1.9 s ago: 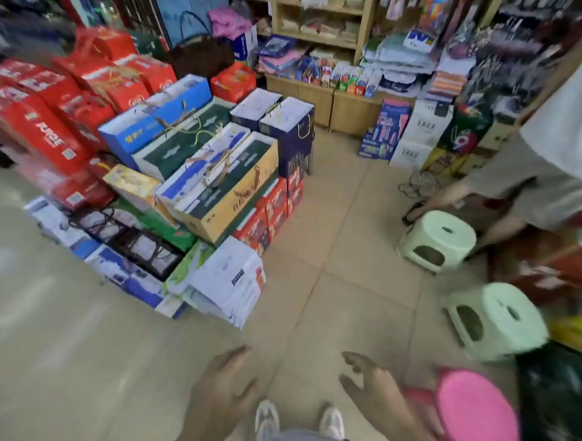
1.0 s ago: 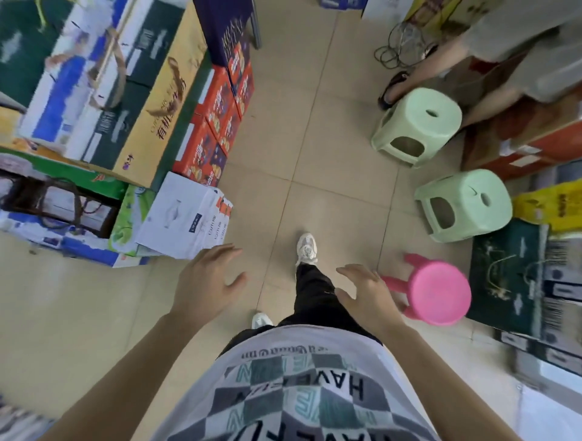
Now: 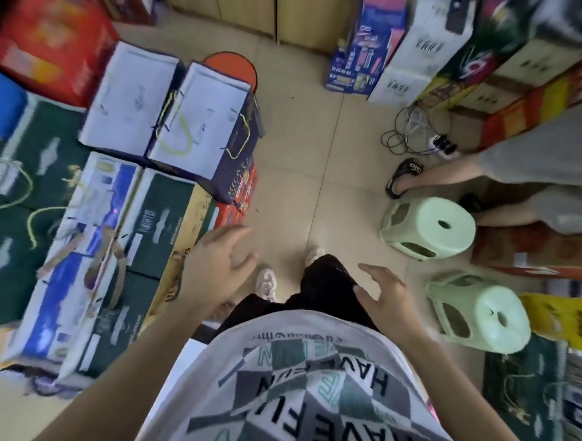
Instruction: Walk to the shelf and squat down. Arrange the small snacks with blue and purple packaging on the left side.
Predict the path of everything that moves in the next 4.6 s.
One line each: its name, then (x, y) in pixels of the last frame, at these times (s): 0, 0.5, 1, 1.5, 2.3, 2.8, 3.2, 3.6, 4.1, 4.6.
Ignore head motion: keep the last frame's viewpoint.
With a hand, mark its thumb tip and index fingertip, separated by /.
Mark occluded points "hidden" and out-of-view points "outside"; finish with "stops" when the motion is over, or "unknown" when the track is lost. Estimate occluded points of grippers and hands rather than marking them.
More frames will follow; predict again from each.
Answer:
left hand: (252, 253)/(248, 232) (283, 127)/(278, 111) outside outside outside outside outside outside outside outside
right hand: (358, 289)/(358, 267) (382, 110)/(380, 96) outside outside outside outside outside outside outside outside

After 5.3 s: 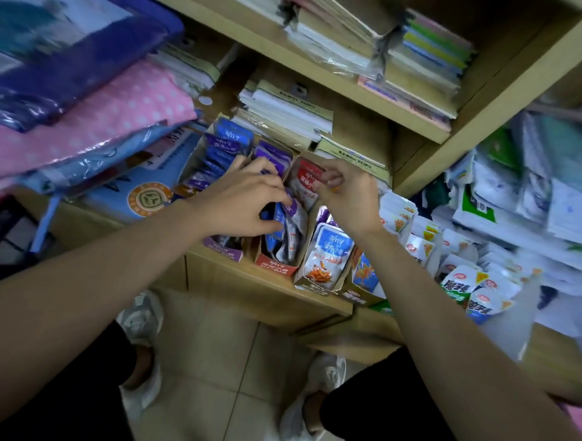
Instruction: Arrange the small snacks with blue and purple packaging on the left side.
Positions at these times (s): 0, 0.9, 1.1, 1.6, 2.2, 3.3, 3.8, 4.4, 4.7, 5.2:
purple-topped snack packet: (295, 223) (328, 173) (311, 157) (269, 172) (274, 169) (274, 169) (274, 169) hidden hidden hidden
bunch of orange-topped snack packets: hidden (251, 220) (251, 220) (251, 220) (251, 220) (251, 220) (240, 220) (293, 181) (377, 190) (410, 207)
left hand: (285, 226)/(291, 201) (263, 214)/(284, 167) (258, 207)/(269, 178) (250, 210)/(255, 186) (273, 191)/(281, 174) (261, 202)/(280, 176) (242, 211)/(241, 200) (286, 152)/(276, 152) (325, 189)/(325, 155) (345, 255)/(340, 227)
right hand: (318, 184)/(319, 164) (351, 173)/(351, 169) (332, 160)/(335, 160) (276, 186)/(273, 180) (335, 246)/(334, 225) (315, 255)/(329, 219) (261, 238)/(274, 209) (286, 199)/(297, 185) (374, 197)/(381, 185) (411, 214)/(413, 211)

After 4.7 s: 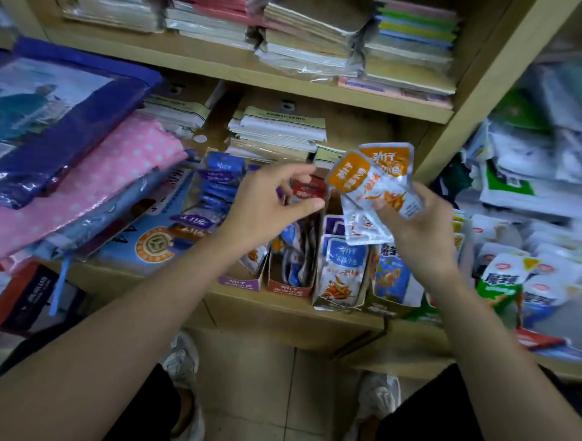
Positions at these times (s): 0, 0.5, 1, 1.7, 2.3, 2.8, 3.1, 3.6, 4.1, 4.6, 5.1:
bunch of orange-topped snack packets: (376, 189) (419, 200) (404, 218) (334, 283) stops
blue-topped snack packet: (342, 272) (342, 272) (346, 276) (329, 217) (335, 255) (320, 230) (302, 225) (239, 194) (175, 146) (172, 150) (175, 152)
blue-topped snack packet: hidden hidden hidden hidden hidden (308, 260) (287, 252) (243, 232) (276, 199) stops
purple-topped snack packet: (335, 226) (335, 226) hidden hidden (350, 245) (336, 258) (320, 250) (272, 242) (298, 225) (292, 227) (293, 225)
pair of purple-topped snack packets: hidden hidden hidden hidden hidden (350, 219) (334, 213) (286, 209) (319, 194) (314, 195) (314, 193)
left hand: (318, 200)/(312, 165) (358, 267)/(349, 236) (333, 266)/(323, 268) (303, 203)/(298, 200) (315, 242)/(324, 214) (297, 206)/(293, 185) (255, 189)/(259, 181) (197, 177)/(183, 180) (143, 136)/(140, 118) (144, 140)/(145, 126) (152, 148)/(151, 131)
right hand: (375, 198)/(380, 183) (423, 207)/(425, 203) (419, 223)/(416, 213) (385, 253)/(388, 223) (341, 264)/(354, 233) (326, 234)/(339, 208) (306, 228)/(320, 206) (260, 232)/(277, 201) (289, 208)/(310, 184) (283, 207)/(307, 184) (283, 206)/(307, 185)

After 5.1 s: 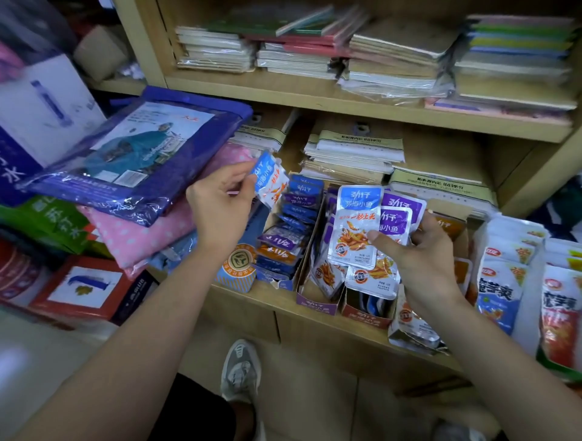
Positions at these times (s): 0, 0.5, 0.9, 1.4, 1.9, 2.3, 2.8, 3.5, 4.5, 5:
blue-topped snack packet: (270, 179) (273, 200) hidden hidden hidden hidden hidden (275, 201) stops
blue-topped snack packet: (356, 225) (359, 227) (395, 220) (405, 221) (416, 217) (409, 221) (403, 223) (411, 226) (384, 255) (411, 244)
purple-topped snack packet: (380, 253) (385, 253) (420, 249) (427, 249) (437, 248) (430, 250) (426, 252) (435, 257) (411, 284) (437, 274)
pair of purple-topped snack packets: (402, 220) (406, 221) (447, 218) (457, 220) (469, 220) (462, 220) (454, 220) (464, 224) (432, 248) (465, 240)
purple-topped snack packet: (301, 201) (301, 201) (304, 190) (342, 187) (348, 182) (354, 196) (325, 211) (332, 229) stops
orange-topped snack packet: (276, 254) (276, 254) (276, 254) (276, 254) (276, 254) (276, 254) (276, 254) hidden (283, 237) (288, 201)
purple-topped snack packet: (282, 239) (282, 239) (282, 239) (282, 239) (282, 239) (282, 239) (282, 239) hidden hidden (305, 188)
left hand: (249, 175)/(249, 160) (279, 192)/(275, 182) (293, 179)/(294, 179) (308, 184)/(313, 171) (325, 170)/(336, 161) (334, 180)/(342, 171) (307, 197)/(314, 186) (306, 235)/(316, 217) (272, 237)/(275, 229) (259, 200)/(263, 211)
right hand: (369, 232)/(393, 211) (373, 232)/(396, 213) (411, 225)/(436, 208) (420, 228)/(449, 211) (431, 225)/(458, 211) (422, 229)/(450, 211) (418, 228)/(444, 212) (425, 233)/(450, 218) (399, 265)/(419, 240) (425, 253)/(450, 233)

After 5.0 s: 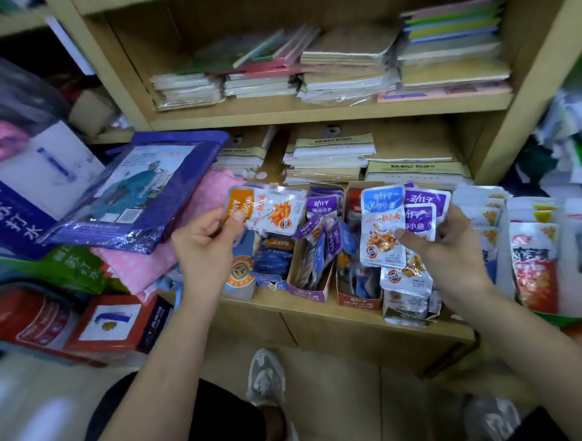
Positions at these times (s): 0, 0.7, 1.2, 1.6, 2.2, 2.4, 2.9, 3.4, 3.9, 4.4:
blue-topped snack packet: (383, 226) (417, 219) (472, 204) (457, 233) (453, 220) (425, 224) (357, 231) (358, 246) (385, 203) (295, 187)
purple-topped snack packet: (410, 249) (446, 244) (495, 235) (485, 260) (479, 252) (451, 253) (388, 260) (364, 282) (293, 257) (235, 246)
pair of purple-topped snack packets: (427, 214) (468, 208) (534, 198) (508, 221) (511, 212) (479, 212) (397, 216) (322, 236) (266, 228) (212, 228)
orange-topped snack packet: (266, 209) (308, 217) (383, 211) (409, 252) (403, 286) stops
purple-topped snack packet: (277, 195) (322, 195) (383, 180) (423, 220) (333, 200) (305, 214) hidden hidden hidden hidden
left hand: (238, 213)/(243, 222) (297, 208)/(290, 197) (368, 209)/(365, 214) (421, 235)/(414, 244) (319, 206)/(319, 205) (292, 214)/(294, 215) (337, 233)/(337, 216) (366, 272)/(347, 238) (297, 259)/(284, 235) (238, 248)/(228, 235)
right hand: (395, 232)/(414, 210) (432, 224)/(452, 205) (488, 212)/(522, 197) (471, 239)/(497, 219) (469, 228)/(503, 206) (439, 233)/(468, 209) (378, 239)/(376, 219) (360, 246)/(363, 232) (388, 204)/(385, 202) (303, 196)/(310, 201)

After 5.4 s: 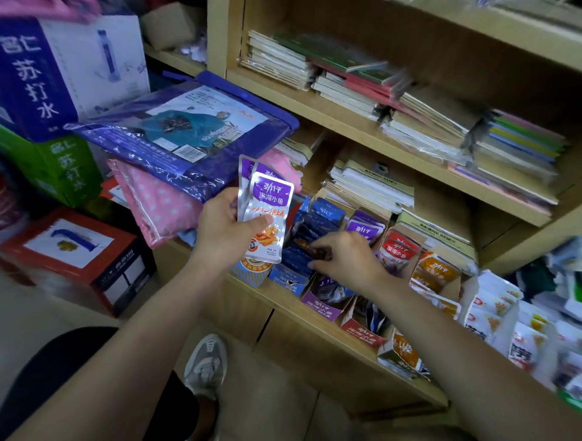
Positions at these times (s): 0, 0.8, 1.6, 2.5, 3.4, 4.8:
purple-topped snack packet: (267, 218) (271, 223) (356, 256) (333, 221) (354, 255) hidden
pair of purple-topped snack packets: (251, 189) (259, 191) (373, 224) (444, 264) (437, 233) (366, 258)
orange-topped snack packet: (307, 247) (315, 241) (441, 279) hidden hidden (455, 283)
left hand: (269, 216)/(260, 201) (276, 226)/(269, 208) (357, 256)/(362, 241) (330, 215)/(337, 215) (356, 245)/(350, 247) (355, 305)/(350, 271)
right hand: (307, 263)/(309, 247) (328, 244)/(329, 247) (469, 272)/(462, 264) (461, 264)/(466, 260) (452, 245)/(455, 233) (384, 285)/(392, 251)

